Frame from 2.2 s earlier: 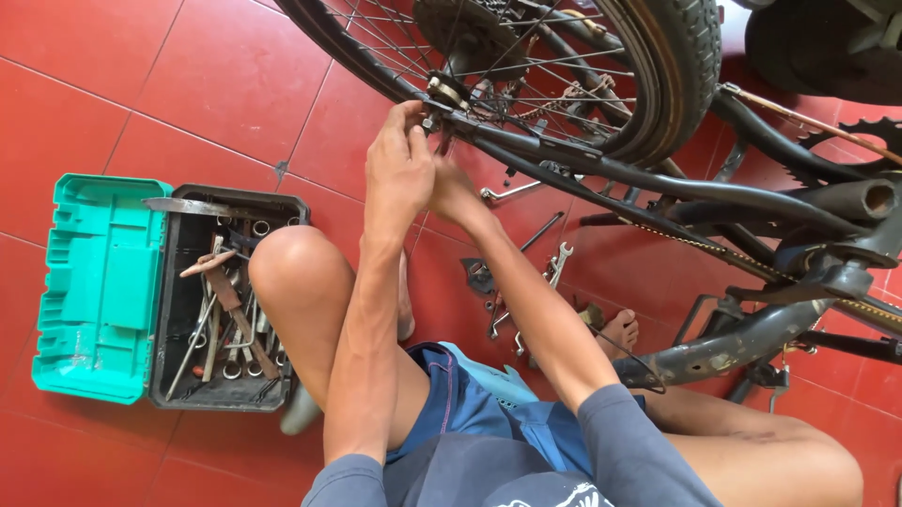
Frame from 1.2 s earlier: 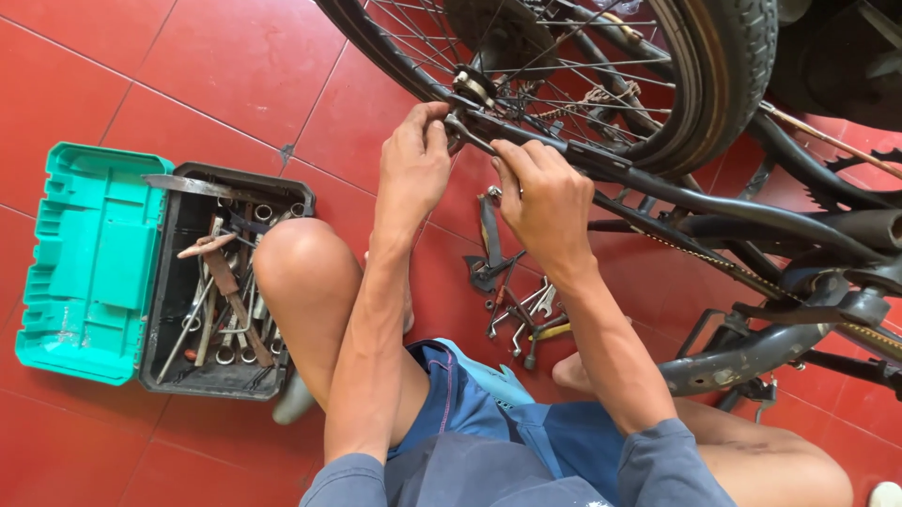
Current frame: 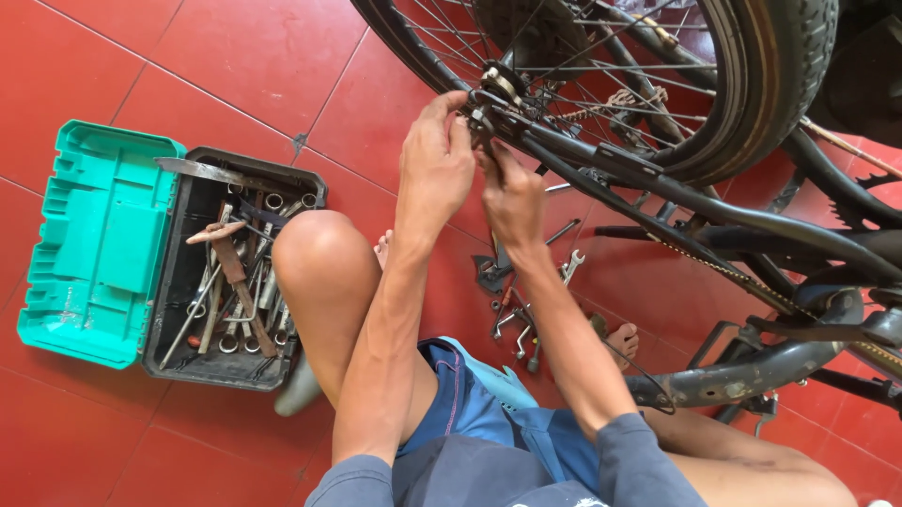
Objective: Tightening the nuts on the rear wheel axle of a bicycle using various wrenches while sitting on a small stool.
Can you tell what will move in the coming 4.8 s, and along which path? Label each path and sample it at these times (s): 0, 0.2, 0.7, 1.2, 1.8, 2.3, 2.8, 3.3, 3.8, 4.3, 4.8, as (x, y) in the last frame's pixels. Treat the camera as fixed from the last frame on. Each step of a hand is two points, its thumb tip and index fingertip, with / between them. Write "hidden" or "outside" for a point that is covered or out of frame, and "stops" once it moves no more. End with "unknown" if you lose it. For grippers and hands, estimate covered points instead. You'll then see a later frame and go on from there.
dark metal wrench: (489, 146) (476, 122) (500, 133) (533, 148) (507, 136) (483, 189) (467, 227) (521, 123) (500, 130) (481, 136) (500, 132)
left hand: (458, 121)/(468, 98) (452, 116)/(459, 91) (439, 107)/(444, 80) (467, 133)/(468, 145) (464, 131)/(468, 140) (464, 132)/(464, 141) (466, 131)/(466, 140) (462, 128)/(462, 140) (463, 131)/(464, 139) stops
right hand: (483, 153)/(481, 147) (446, 131)/(447, 138) (436, 189)/(435, 182) (552, 165)/(539, 147) (522, 152)/(519, 139) (456, 155)/(454, 143) (476, 232)/(473, 209) (531, 121)/(553, 125) (510, 134)/(513, 132) (460, 177)/(475, 157) (448, 217)/(449, 213)

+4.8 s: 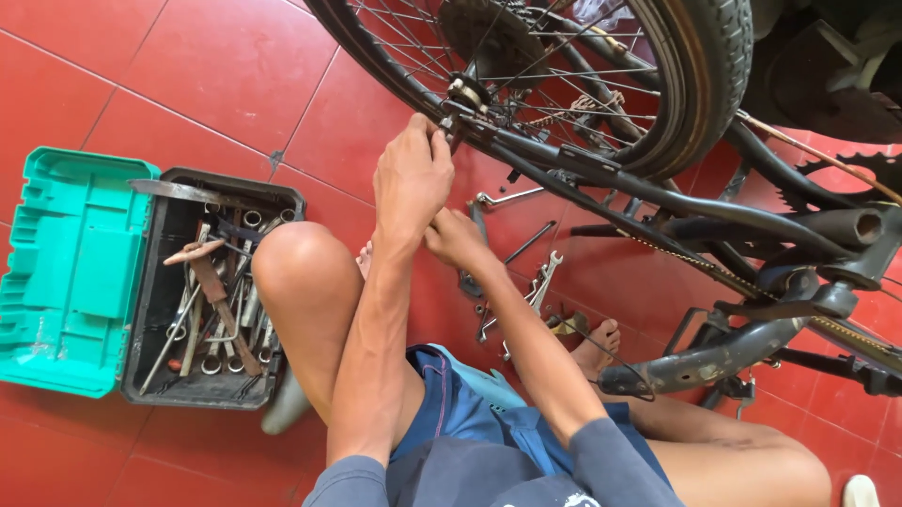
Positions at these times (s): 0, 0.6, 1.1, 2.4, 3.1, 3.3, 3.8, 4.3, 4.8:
dark metal wrench: (467, 136) (502, 120) (470, 127) (491, 217) (478, 125) (475, 124) (461, 159) (366, 182) (529, 157)
right hand: (424, 222)/(426, 218) (522, 118)/(525, 115) (484, 123)/(493, 125) (500, 220)/(496, 206) (497, 125)/(497, 117) (499, 126)/(498, 120) (460, 181)/(463, 167) (410, 224)/(411, 223) (550, 156)/(553, 152)

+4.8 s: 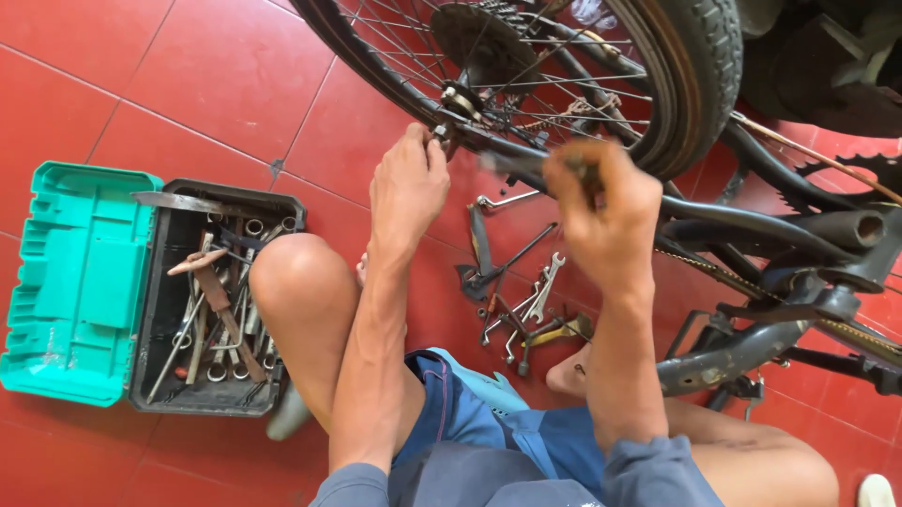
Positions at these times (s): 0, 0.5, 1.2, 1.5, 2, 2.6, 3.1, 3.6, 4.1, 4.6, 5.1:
dark metal wrench: (524, 166) (462, 125) (454, 158) (471, 175) (512, 217) (472, 123) (469, 135) (448, 146) (437, 249) (493, 124) (475, 129)
right hand: (545, 166)/(548, 162) (474, 116)/(480, 114) (445, 172)/(450, 162) (409, 176)/(411, 162) (523, 202)/(521, 197) (492, 106)/(494, 102) (485, 135)/(491, 134) (416, 173)/(424, 151) (437, 240)/(439, 239) (525, 120)/(525, 119) (493, 123)/(498, 120)

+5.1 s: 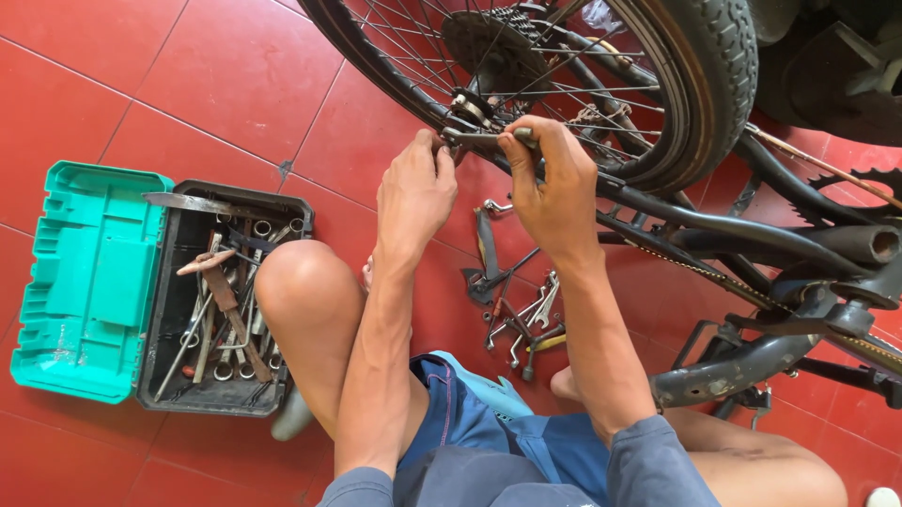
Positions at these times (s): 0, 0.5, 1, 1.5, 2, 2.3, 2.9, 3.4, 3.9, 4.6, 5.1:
dark metal wrench: (483, 139) (482, 170) (475, 200) (468, 229) (489, 143) (482, 144) (454, 219) (439, 259) (500, 140) (497, 136) (461, 178)
right hand: (501, 133)/(506, 130) (504, 190)/(504, 191) (425, 217)/(427, 217) (488, 243)/(480, 235) (504, 141)/(508, 138) (493, 148)/(498, 148) (426, 192)/(432, 185) (443, 262)/(455, 260) (513, 132)/(517, 133) (499, 135)/(512, 142) (460, 189)/(460, 178)

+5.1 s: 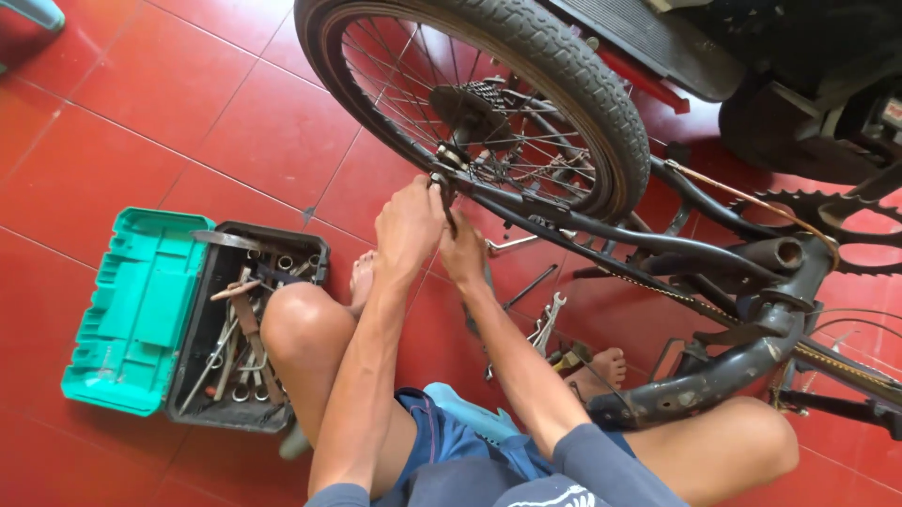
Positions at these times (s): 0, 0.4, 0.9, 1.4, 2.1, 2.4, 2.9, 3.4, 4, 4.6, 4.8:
dark metal wrench: (448, 211) (472, 240) (430, 166) (429, 158) (442, 170) (441, 168) (449, 192) (460, 195) (474, 199) (439, 166) (438, 164)
left hand: (433, 186)/(430, 188) (427, 191)/(428, 186) (422, 180)/(431, 186) (422, 177)/(427, 189) (423, 181)/(427, 186) (420, 178)/(420, 153) (422, 178)/(422, 178) (426, 184)/(426, 193) (423, 184)/(425, 189) stops
right hand: (447, 221)/(448, 212) (483, 251)/(490, 244) (439, 154)/(448, 151) (437, 143)/(447, 144) (454, 171)/(460, 174) (456, 168)/(463, 172) (461, 204)/(466, 210) (406, 207)/(409, 199) (491, 213)/(490, 206) (454, 167)/(455, 166) (453, 164)/(454, 164)

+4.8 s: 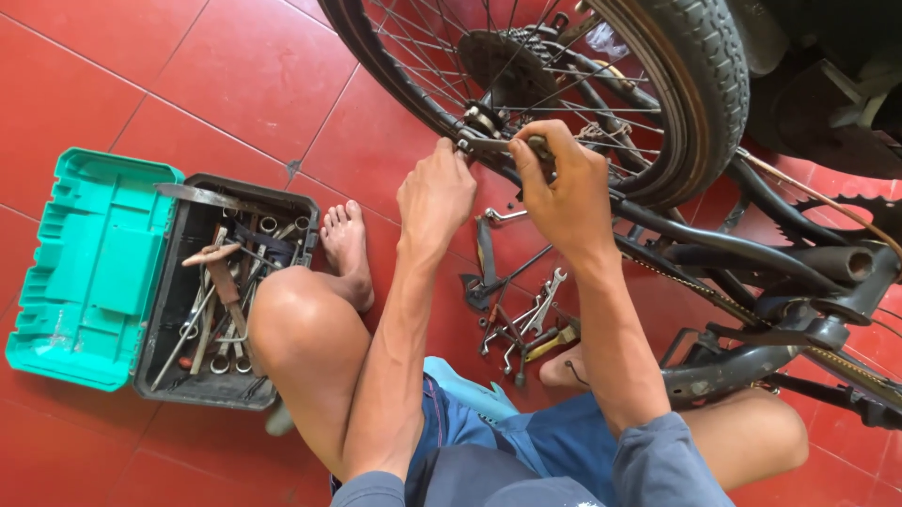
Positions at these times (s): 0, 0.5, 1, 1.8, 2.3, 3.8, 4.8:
dark metal wrench: (493, 144) (496, 150) (467, 163) (523, 179) (498, 153) (487, 229) (508, 180)
right hand: (512, 145)/(513, 145) (515, 146)/(520, 149) (457, 203)/(456, 195) (544, 191)/(546, 186) (521, 148)/(524, 147) (473, 233)/(479, 227) (533, 196)/(537, 194)

